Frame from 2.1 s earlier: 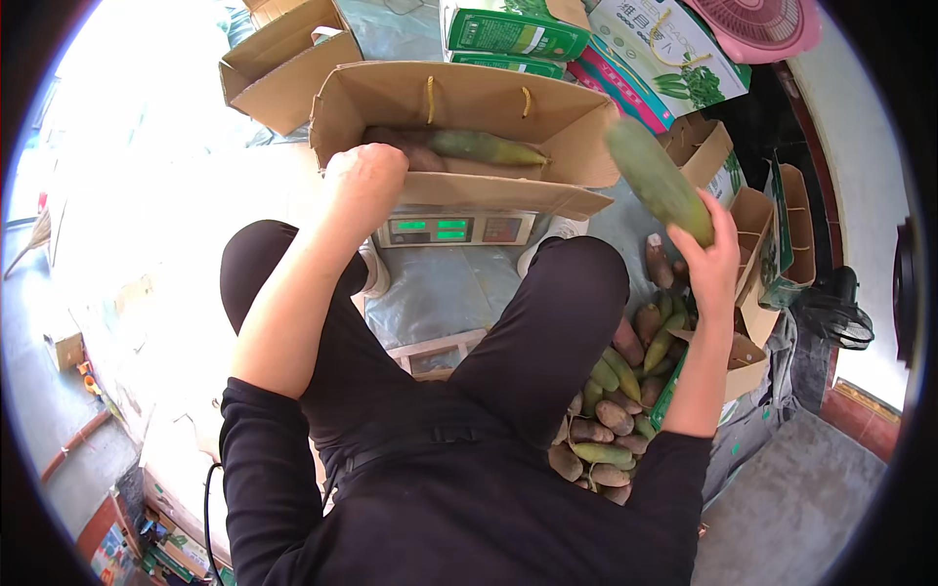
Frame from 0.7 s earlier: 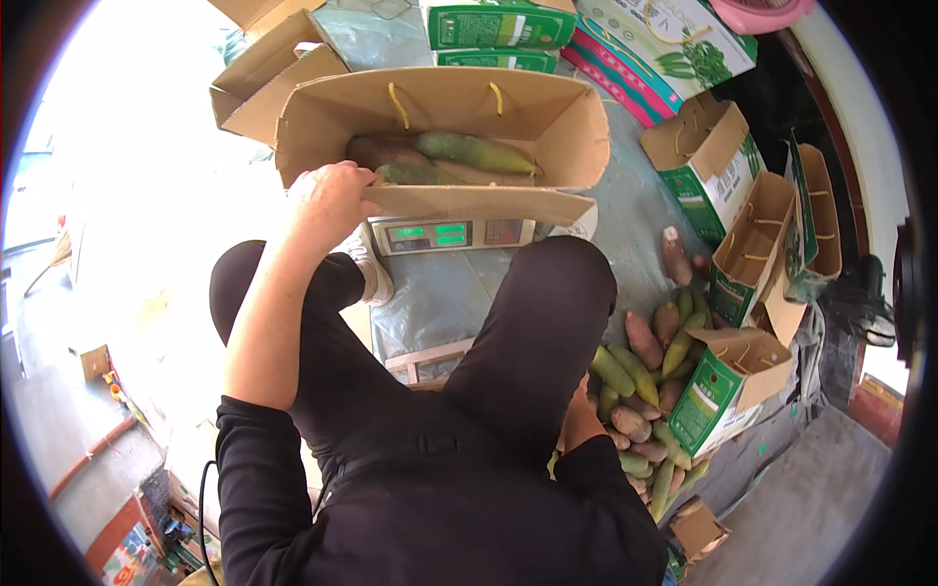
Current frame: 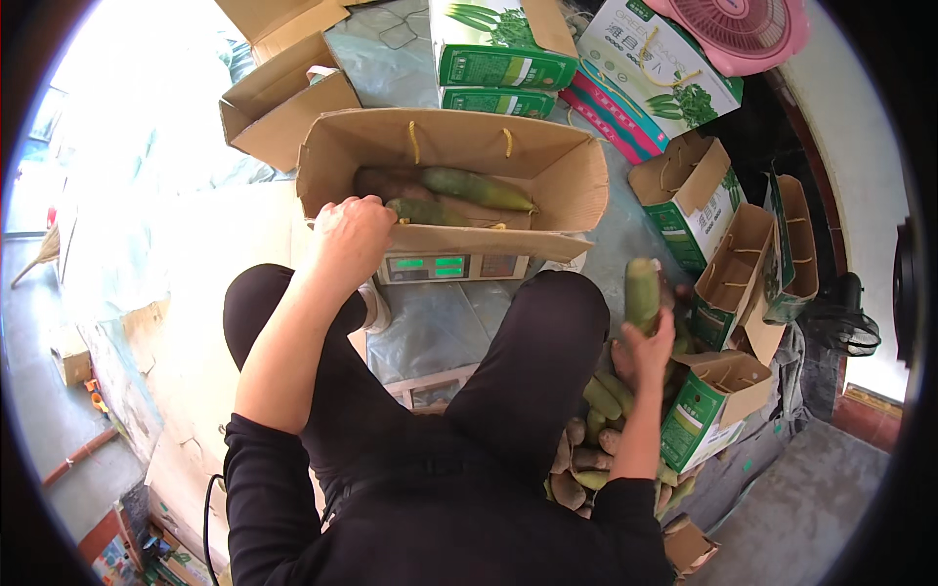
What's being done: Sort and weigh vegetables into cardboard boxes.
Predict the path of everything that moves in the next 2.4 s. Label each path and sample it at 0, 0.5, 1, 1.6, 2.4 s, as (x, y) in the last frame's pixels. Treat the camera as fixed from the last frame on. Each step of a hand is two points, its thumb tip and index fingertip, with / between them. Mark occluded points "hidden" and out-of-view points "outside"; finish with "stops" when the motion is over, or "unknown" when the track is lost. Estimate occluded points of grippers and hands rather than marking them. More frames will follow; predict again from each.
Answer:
long green radish: (642, 297) (453, 134) (436, 182) stops
left hand: (382, 237)/(380, 230) (382, 233)/(383, 219) (382, 233)/(395, 201) (398, 240)/(399, 210) (407, 243)/(410, 213)
right hand: (628, 328)/(657, 306) (531, 159)/(546, 110) (604, 371)/(616, 352) (581, 391)/(593, 372) (688, 245)/(718, 213)

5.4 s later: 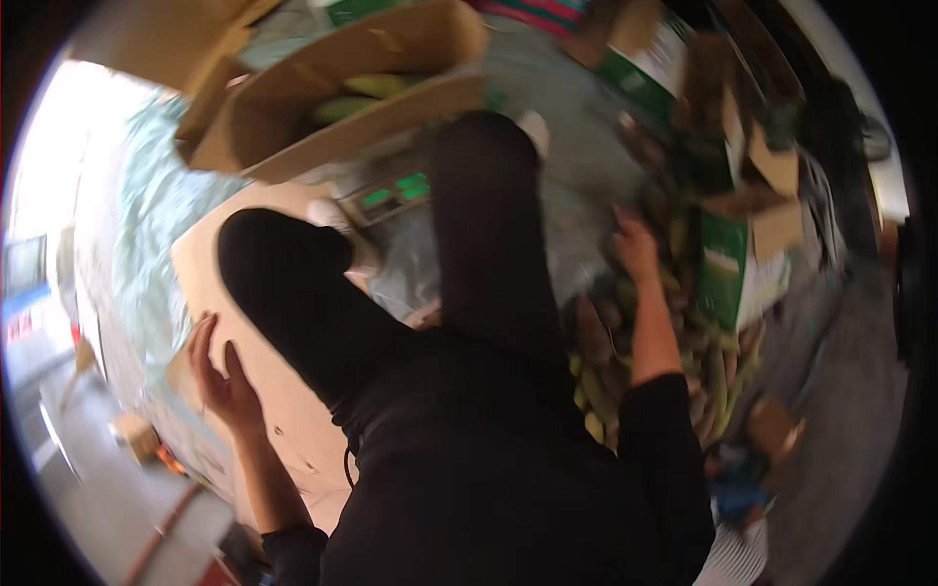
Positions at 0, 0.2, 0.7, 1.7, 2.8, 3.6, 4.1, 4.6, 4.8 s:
green-printed cardboard box with yellow handles: (349, 91) (349, 91) (349, 91) (369, 101) (376, 99) (383, 94) stops
reddish-brown radish: hidden (591, 338) (588, 329) (414, 54) (412, 105) stops
green radish with long root: hidden hidden hidden hidden hidden (663, 364) (663, 364) (661, 346) (658, 255)
left hand: (234, 339)/(221, 315) (251, 255)/(248, 223) (331, 168)/(330, 138) (315, 144)/(312, 130) (305, 136)/(302, 118) (277, 141)/(280, 127) (275, 141)/(278, 127) (312, 135)/(312, 117) (297, 139)/(297, 121)
right hand: (626, 227)/(630, 215) (598, 314)/(606, 303) (582, 354)/(605, 331) (446, 70)/(431, 25) (591, 269)/(589, 275) (590, 323)/(592, 319) (617, 366)/(618, 357) (667, 308)/(665, 316) (685, 223)/(681, 240)

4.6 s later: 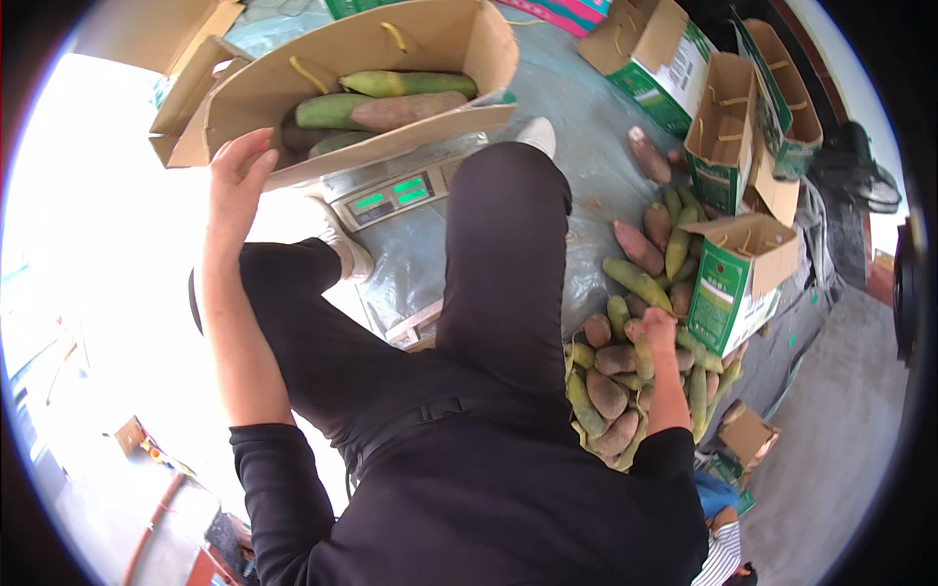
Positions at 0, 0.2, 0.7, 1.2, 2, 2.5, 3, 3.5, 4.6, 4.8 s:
green-printed cardboard box with yellow handles: (363, 91) (363, 91) (344, 98) (325, 103) (361, 90) (276, 135) (232, 380) (277, 450) stops
green radish with long root: (643, 352) (648, 268) (403, 30) (281, 443) stops
left hand: (272, 154)/(272, 131) (256, 160)/(255, 137) (260, 154)/(254, 133) (237, 156)/(228, 132) (240, 157)/(229, 170) (212, 231)/(212, 242) (250, 435)/(257, 443) (271, 470)/(266, 478) (321, 316)/(316, 305) (323, 297)/(326, 289)
right hand: (652, 317)/(650, 325) (680, 243)/(674, 260) outside (517, 21)/(520, 25) (488, 40)/(516, 52) (374, 20)/(406, 12) (227, 284)/(233, 264) (231, 356)/(239, 340) (583, 280)/(586, 282) (653, 243)/(658, 236)

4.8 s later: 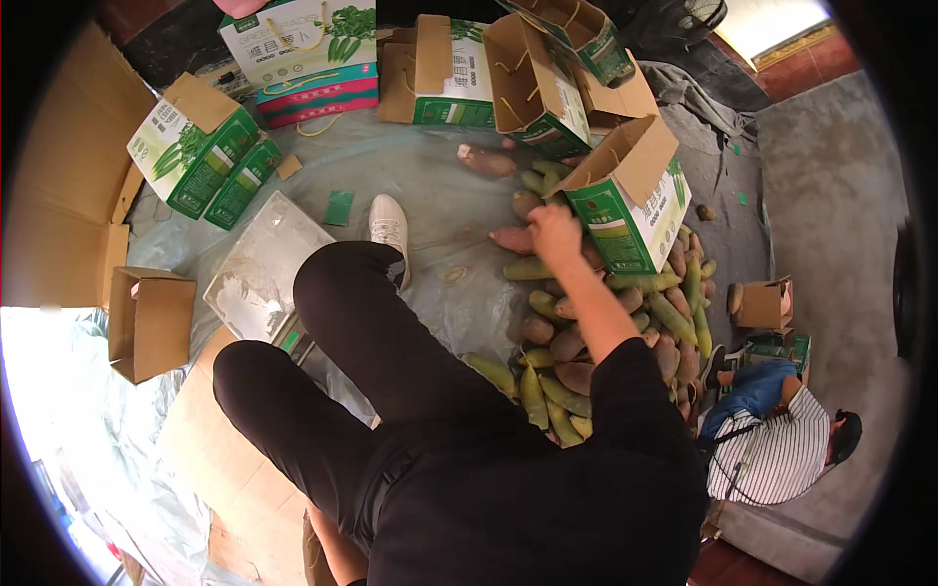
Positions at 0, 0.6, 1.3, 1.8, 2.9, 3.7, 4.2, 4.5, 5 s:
green-printed cardboard box with yellow handles: (314, 554) (314, 554) (314, 554) (314, 554) (357, 560) (391, 555) (391, 559) (369, 566) (376, 579)
green-printed cardboard box with yellow handles: (630, 195) (628, 207) (481, 70) (222, 223) (207, 305) (206, 294) (216, 264) (221, 259) (200, 297)
left hand: (309, 427)/(310, 419) (302, 468)/(299, 462) (302, 469)/(299, 463) (311, 511)/(301, 509) (408, 546)/(408, 550) (351, 576)/(354, 585) (329, 531)/(320, 533) (374, 485)/(367, 483) (336, 486)/(327, 481)
right hand: (531, 229)/(532, 221) (630, 203)/(632, 193) outside (167, 146)/(174, 136) (252, 298)/(237, 288) (255, 276)/(247, 269) (263, 248)/(252, 242) (263, 251)/(250, 244) (219, 195)/(209, 185)

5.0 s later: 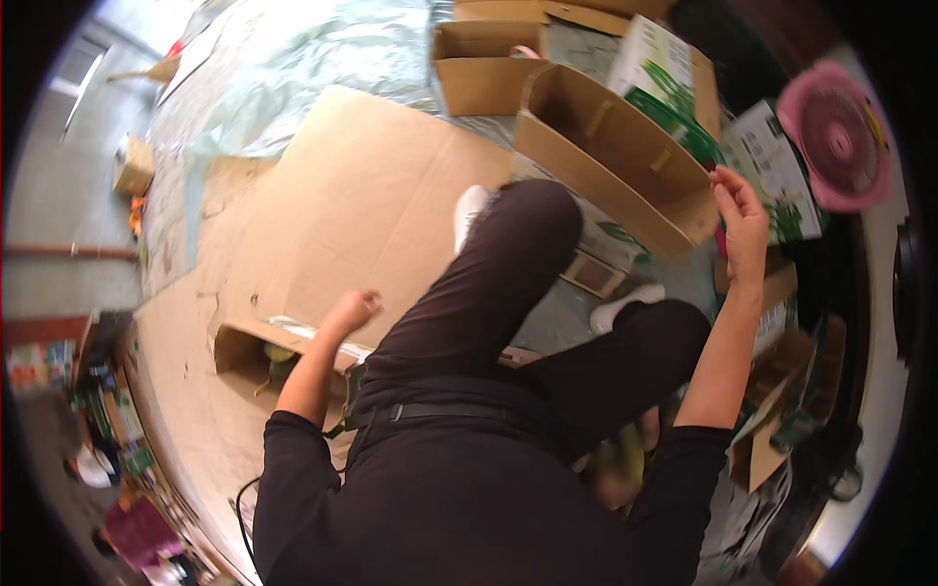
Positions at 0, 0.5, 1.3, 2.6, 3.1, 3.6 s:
green-printed cardboard box with yellow handles: (616, 164) (634, 178) (622, 168) (609, 168) (621, 182) (620, 197)
brown radish: hidden hidden hidden (662, 185) (599, 197) (587, 191)
left hand: (382, 309)/(381, 296) (547, 152)/(567, 121) (549, 188)/(576, 162) (572, 199)/(584, 200) (573, 202)/(584, 204) (578, 192)/(589, 188)
right hand: (719, 192)/(719, 175) (663, 421)/(669, 417) (597, 479)/(605, 472) (670, 202)/(675, 160) (626, 218)/(622, 186) (665, 394)/(670, 386)

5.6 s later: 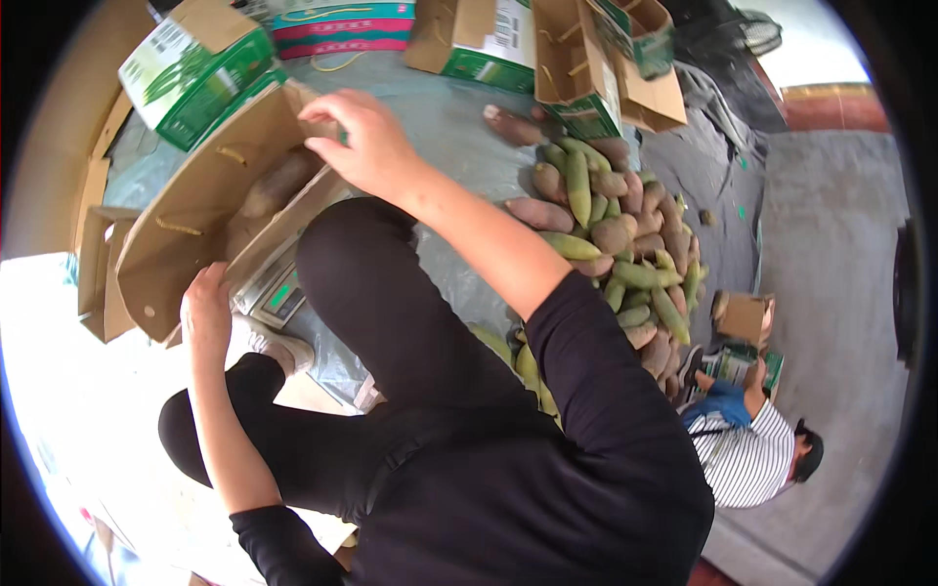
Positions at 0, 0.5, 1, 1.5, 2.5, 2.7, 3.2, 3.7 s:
green-printed cardboard box with yellow handles: (232, 205) (243, 201) (234, 202) (231, 209) (213, 222) (216, 216) (230, 213) (239, 206)
thick green radish: (572, 246) (572, 246) (548, 250) (545, 262) (215, 189) (216, 244) hidden hidden
left hand: (224, 281)/(225, 261) (221, 281)/(219, 256) (222, 293)/(217, 272) (228, 288)/(226, 276) (248, 298)/(246, 285) (251, 297)/(248, 291) (243, 300)/(234, 281) (235, 293)/(228, 277)
right hand: (324, 155)/(318, 124) (540, 291)/(541, 283) (579, 267)/(583, 237) (567, 286)/(575, 258) (284, 181)/(261, 141) (268, 226)/(248, 197) (305, 148)/(295, 123) (556, 299)/(560, 288)

